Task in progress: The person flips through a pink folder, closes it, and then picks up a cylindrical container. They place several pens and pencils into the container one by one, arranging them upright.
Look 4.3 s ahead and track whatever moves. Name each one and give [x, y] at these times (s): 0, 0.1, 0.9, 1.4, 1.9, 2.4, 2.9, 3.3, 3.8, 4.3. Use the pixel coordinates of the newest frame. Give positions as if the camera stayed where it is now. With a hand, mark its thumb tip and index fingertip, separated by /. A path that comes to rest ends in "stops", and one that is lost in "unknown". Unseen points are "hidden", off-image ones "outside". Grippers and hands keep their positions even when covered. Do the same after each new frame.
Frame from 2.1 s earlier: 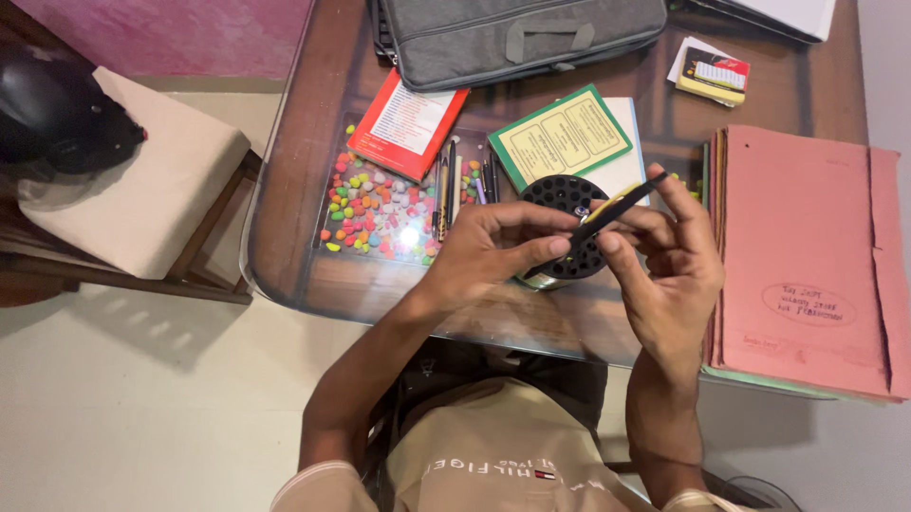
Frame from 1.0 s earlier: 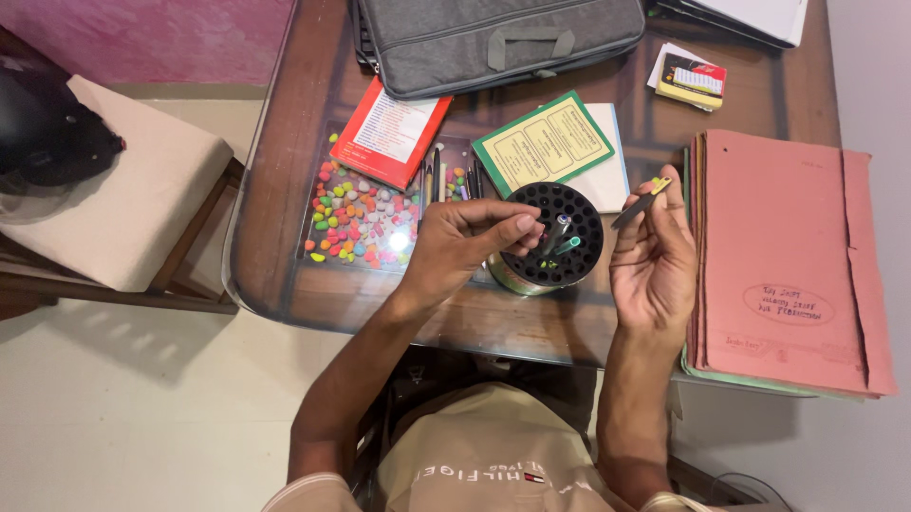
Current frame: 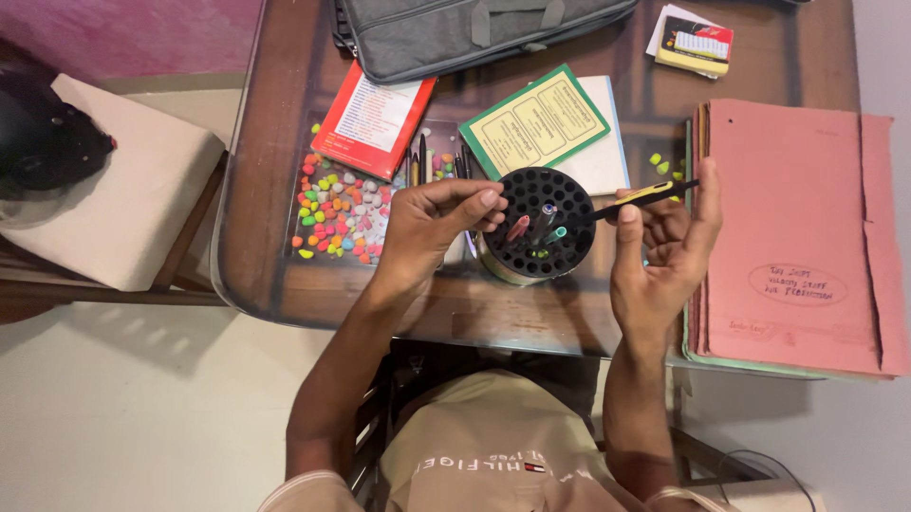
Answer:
black pen with yellow-gold clip: [641, 198] [635, 199] [566, 211] stops
thin dark grey pencil: [408, 168] [408, 168] [408, 168] [409, 182] [415, 189] [436, 200] [482, 205] hidden hidden hidden
gold patterned pen: [414, 169] [414, 169] [414, 169] [414, 169] [414, 169] [414, 169] [414, 169] [422, 182] [427, 191] [441, 186]
left hand: [489, 197]/[499, 185] [485, 195]/[495, 186] [419, 185]/[407, 185] [440, 200]/[420, 199] [462, 187]/[469, 157] [496, 197]/[503, 181] [518, 217]/[518, 198] [465, 169]/[475, 179] [431, 199]/[422, 180] [435, 164]/[449, 142]
right hand: [628, 208]/[708, 174] [622, 209]/[697, 170] [594, 224]/[617, 182] [604, 232]/[620, 203] [619, 236]/[630, 214] [602, 240]/[614, 217] [598, 238]/[610, 214] [606, 226]/[620, 199] [602, 225]/[617, 197] [597, 227]/[612, 197]

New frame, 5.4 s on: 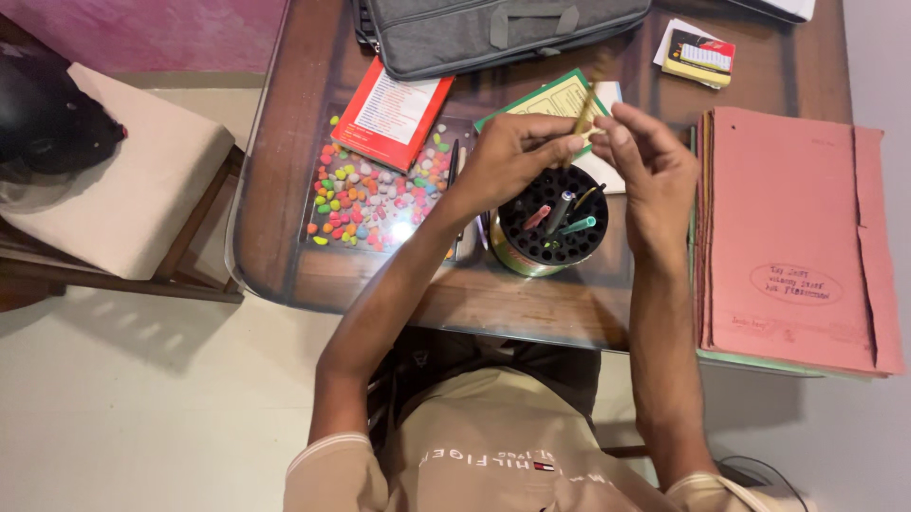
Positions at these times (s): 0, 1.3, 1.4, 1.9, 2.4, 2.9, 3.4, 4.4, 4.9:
gold patterned pen: [588, 102] [574, 123] [586, 135] [587, 169] hidden hidden hidden hidden hidden
translucent pink-red pen: [537, 218] [537, 218] [537, 218] [537, 218] [537, 218] [537, 218] [537, 218] [570, 232] [571, 222]
left hand: [580, 145]/[590, 132] [589, 131]/[585, 73] [594, 133]/[589, 68] [455, 167]/[458, 160] [455, 199]/[437, 186] [459, 190]/[455, 166] [494, 223]/[501, 195] [516, 279]/[496, 175] [520, 283]/[486, 175]
right hand: [620, 132]/[620, 109] [576, 156]/[580, 131] [582, 151]/[586, 125] [588, 184]/[580, 167] [595, 195]/[583, 176] [626, 211]/[648, 177] [589, 262]/[613, 227] [598, 249]/[600, 220] [603, 222]/[583, 201]

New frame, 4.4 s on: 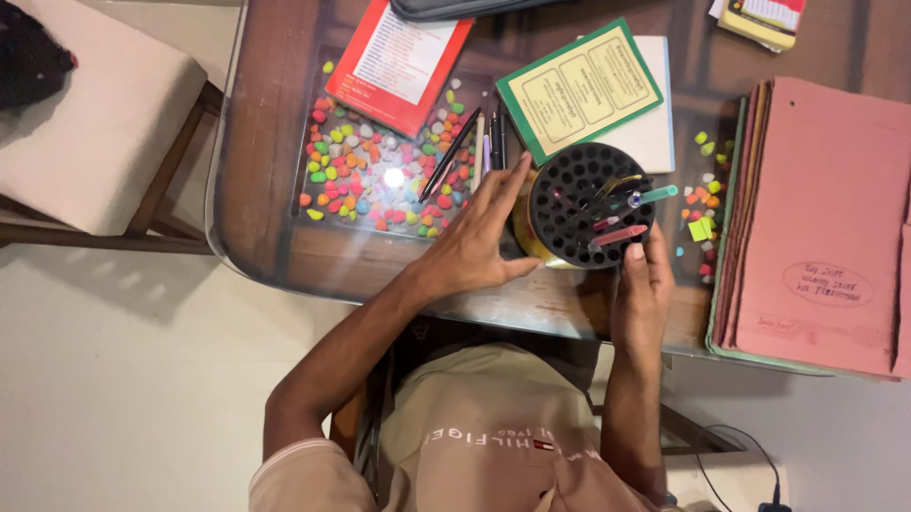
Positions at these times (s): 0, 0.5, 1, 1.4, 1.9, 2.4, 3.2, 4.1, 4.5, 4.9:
beige pen with blue end: [478, 149] [478, 149] [478, 149] [488, 190] [522, 206] [581, 188] [617, 135] [604, 140] [591, 127] [601, 147]
translucent pink-red pen: [618, 235] [618, 222] [639, 214] stops
left hand: [536, 269]/[524, 151] [541, 274]/[512, 149] [498, 197]/[484, 165] [486, 208]/[466, 167] [500, 197]/[520, 179] [546, 212]/[543, 182] [588, 163]/[591, 143] [591, 153]/[602, 126] [582, 120]/[585, 74] [595, 133]/[604, 79]
right hand: [635, 245]/[637, 208] [645, 214]/[620, 185] [676, 214]/[669, 189] [660, 239]/[660, 215] [668, 265]/[683, 244] [646, 276]/[648, 262] [612, 272]/[624, 258] stops

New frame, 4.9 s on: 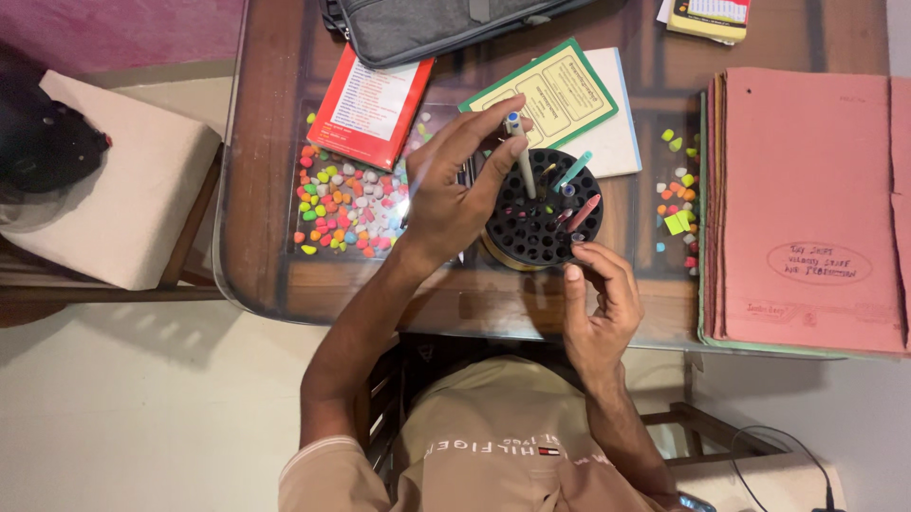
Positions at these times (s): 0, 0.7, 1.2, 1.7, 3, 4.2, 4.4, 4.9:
beige pen with blue end: [522, 155] [541, 170] [540, 177] stops
slim lavender pen: [462, 198] [462, 198] [462, 198] [455, 228] [533, 191] [541, 202] stops
glossy black pen with rose-gold trim: [423, 169] [423, 169] [423, 169] [423, 169] [423, 169] [419, 164] [433, 160] [493, 233]
left hand: [521, 143]/[520, 96] [538, 179]/[548, 152] [446, 173]/[442, 174] [461, 215]/[440, 206] [538, 207]/[538, 181] [428, 190]/[408, 170] [434, 202]/[424, 179] [519, 248]/[527, 218]

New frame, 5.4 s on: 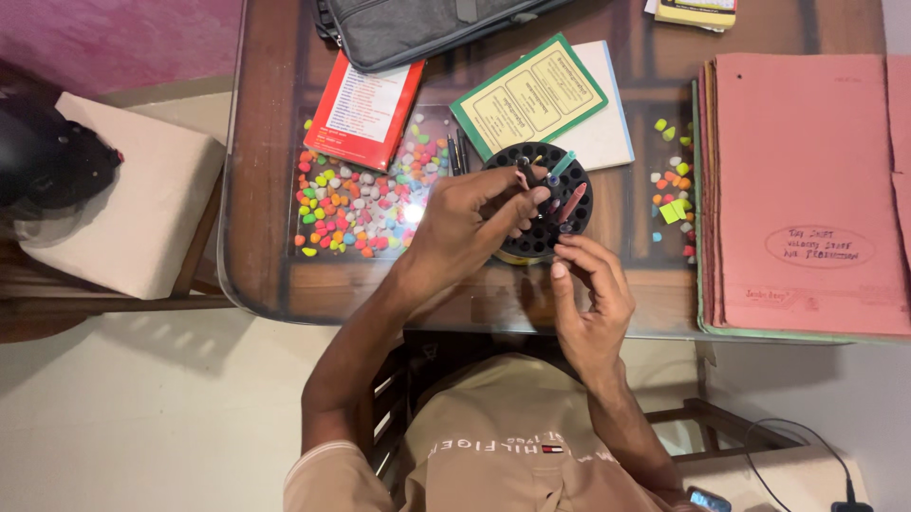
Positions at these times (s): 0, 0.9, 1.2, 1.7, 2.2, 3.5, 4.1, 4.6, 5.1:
glossy black pen with rose-gold trim: [524, 181] [519, 163] [535, 164] [544, 189] [542, 207] stops
dark navy pen with gold clip: [453, 156] [453, 156] [453, 156] [453, 156] [458, 181] [475, 234] [472, 228] [464, 224] [460, 196]
left hand: [541, 197]/[542, 181] [530, 175]/[492, 99] [547, 181]/[533, 112] [559, 199]/[555, 133] [462, 152]/[443, 145] [475, 201]/[471, 134] [469, 195]/[468, 137] [465, 194]/[462, 138] [465, 187]/[425, 125]

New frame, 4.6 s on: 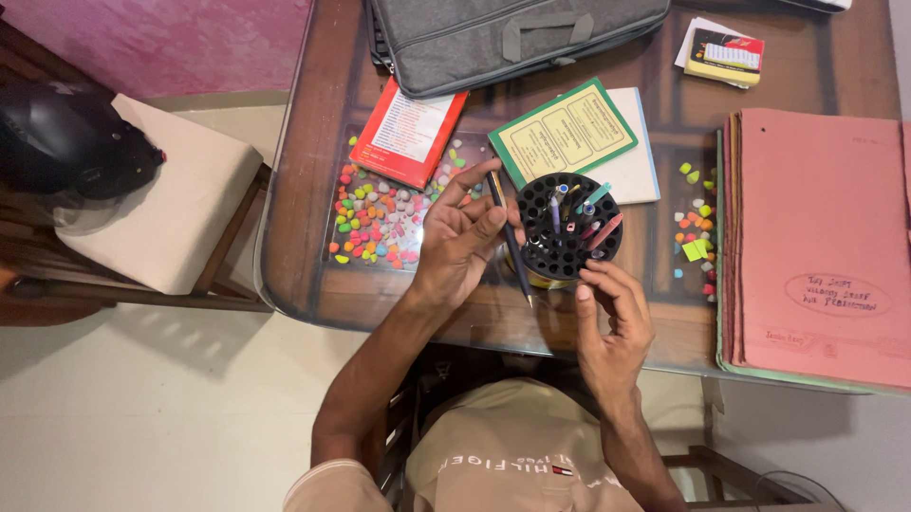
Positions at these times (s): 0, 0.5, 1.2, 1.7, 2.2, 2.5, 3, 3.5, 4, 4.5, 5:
dark navy pen with gold clip: [510, 238] [509, 212] [500, 199] [503, 190] [558, 207] [555, 211] [554, 219] [525, 210] [531, 223] [554, 235] [554, 223]
translucent pink-red pen: [605, 230] [605, 230] [605, 230] [613, 221] [603, 219] [603, 219] [603, 219] [603, 219] [606, 215] [636, 222] [636, 224]
left hand: [499, 213]/[498, 161] [500, 206]/[466, 146] [503, 201]/[464, 145] [519, 202]/[483, 149] [561, 231]/[565, 182] [556, 231]/[552, 195] [556, 235]/[547, 216] [534, 222]/[523, 199] [535, 233]/[525, 209] [554, 250]/[544, 224] [555, 210]/[543, 203]
right hand: [581, 287]/[585, 272] [580, 285]/[586, 268] [593, 218]/[606, 204] [604, 237]/[618, 224] [584, 245]/[601, 228] [634, 235]/[651, 227] [609, 254]/[624, 239] [608, 240]/[621, 220] [610, 218]/[631, 193] [667, 212]/[687, 195] [651, 220]/[668, 205]

